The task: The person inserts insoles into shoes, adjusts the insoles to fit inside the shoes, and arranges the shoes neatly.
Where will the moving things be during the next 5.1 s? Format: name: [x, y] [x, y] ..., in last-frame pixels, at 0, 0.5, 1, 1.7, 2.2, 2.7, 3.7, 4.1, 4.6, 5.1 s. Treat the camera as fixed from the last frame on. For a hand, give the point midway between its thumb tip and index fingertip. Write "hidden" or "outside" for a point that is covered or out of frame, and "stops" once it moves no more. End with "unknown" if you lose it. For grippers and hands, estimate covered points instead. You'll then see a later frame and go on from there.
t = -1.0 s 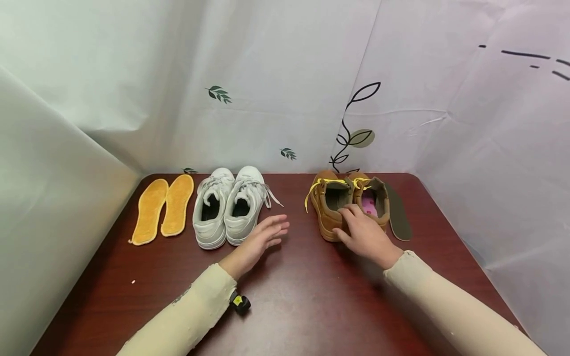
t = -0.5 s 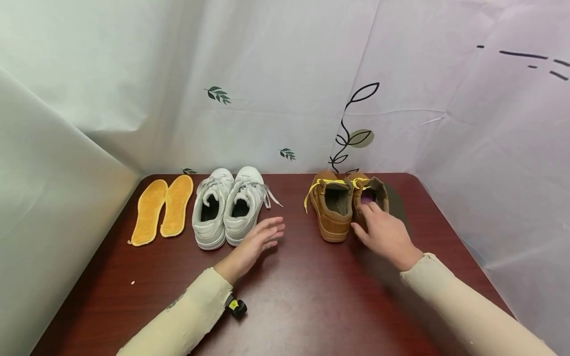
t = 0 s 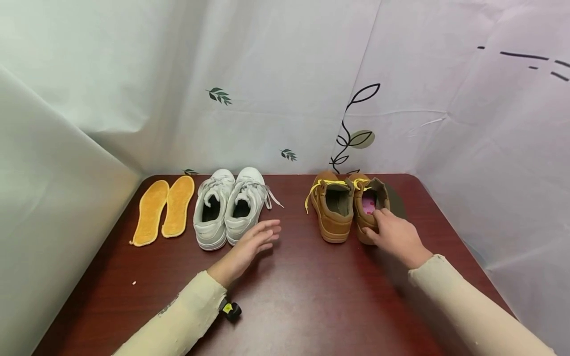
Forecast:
brown shoe with yellow laces: [369, 203] [369, 203] [371, 203] [371, 202] [378, 192] [383, 182] [345, 186] [323, 195] [301, 211] [294, 217]
left hand: [272, 229] [275, 235] [274, 238] [272, 237] [272, 237] [273, 236] [286, 233] [294, 229] [283, 216] [282, 224]
right hand: [369, 228] [370, 233] [371, 236] [371, 236] [378, 225] [382, 218] [350, 234] [327, 243] [306, 260] [295, 264]

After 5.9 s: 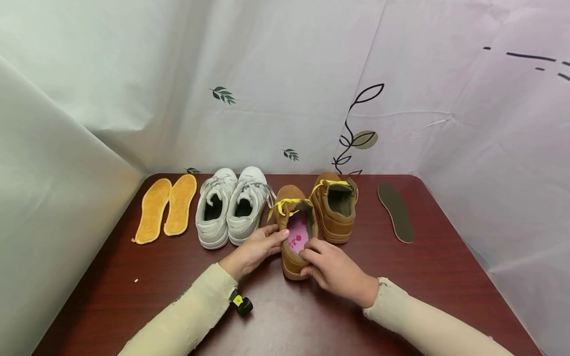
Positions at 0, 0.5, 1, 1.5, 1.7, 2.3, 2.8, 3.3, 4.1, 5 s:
left hand: [282, 231] [282, 235] [279, 233] [280, 215] [284, 211] [284, 212] [284, 214] stops
right hand: [297, 270] [294, 272] [293, 273] [292, 271] [291, 271] [293, 273] [297, 266] [313, 244] [356, 207] [391, 211]

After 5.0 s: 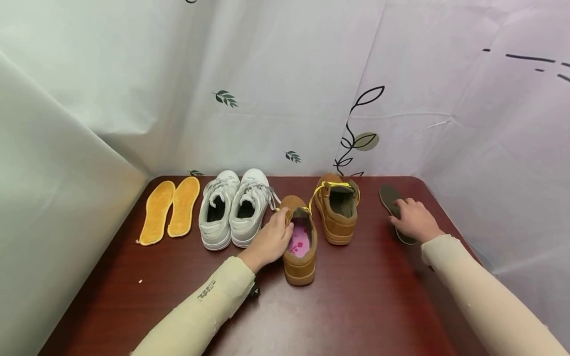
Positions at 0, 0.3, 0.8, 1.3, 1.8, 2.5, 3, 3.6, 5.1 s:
dark olive insole: [395, 209] [394, 209] [396, 211] [396, 215] [397, 219] [397, 223] [396, 224] [396, 221] [361, 234]
right hand: [393, 212] [395, 214] [395, 217] [396, 221] [394, 216] [392, 219] [395, 225] [400, 221] [360, 234]

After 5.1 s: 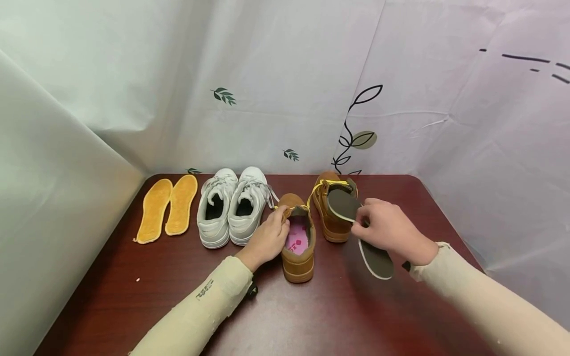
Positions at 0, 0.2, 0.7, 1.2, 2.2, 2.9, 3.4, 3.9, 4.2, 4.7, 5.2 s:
dark olive insole: [361, 231] [352, 244] [332, 263] [320, 259] [309, 250] [308, 252] [306, 244] [302, 242] [301, 244] [298, 242] [297, 236]
right hand: [359, 232] [347, 242] [326, 259] [316, 254] [300, 246] [306, 261] [307, 248] [298, 247] [295, 256] [301, 258] [301, 251]

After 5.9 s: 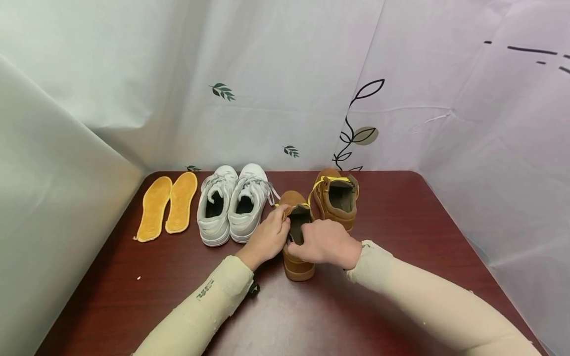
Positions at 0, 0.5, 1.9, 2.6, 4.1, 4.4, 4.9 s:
dark olive insole: [298, 233] [299, 233] [299, 220] [299, 234] stops
right hand: [296, 252] [301, 252] [293, 241] [304, 244] [294, 248] [295, 257] [295, 251]

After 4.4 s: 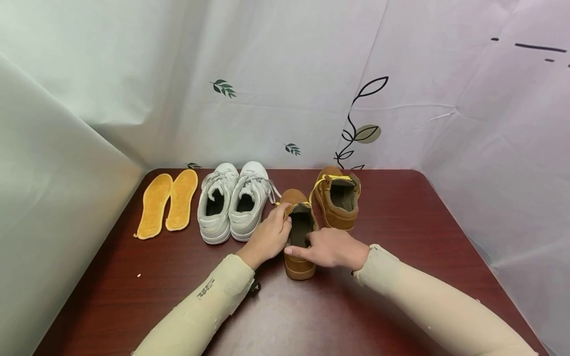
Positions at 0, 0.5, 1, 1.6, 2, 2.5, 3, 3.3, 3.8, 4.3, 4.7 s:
brown shoe with yellow laces: [298, 233] [299, 233] [300, 233] [299, 231] [300, 229] [311, 214] [329, 197] [340, 192] [359, 183] [379, 179] [401, 171]
dark olive insole: [300, 232] [300, 231] [302, 233] [303, 236] [305, 237] [318, 225] [337, 211] [348, 205] [367, 197] [385, 190] [404, 182]
left hand: [287, 212] [287, 211] [286, 209] [274, 219] [274, 220] [284, 209] [304, 200] [316, 194] [335, 188] [353, 189] [371, 195]
right hand: [296, 256] [296, 250] [297, 275] [298, 284] [300, 286] [313, 270] [331, 254] [341, 248] [358, 239] [374, 230] [388, 223]

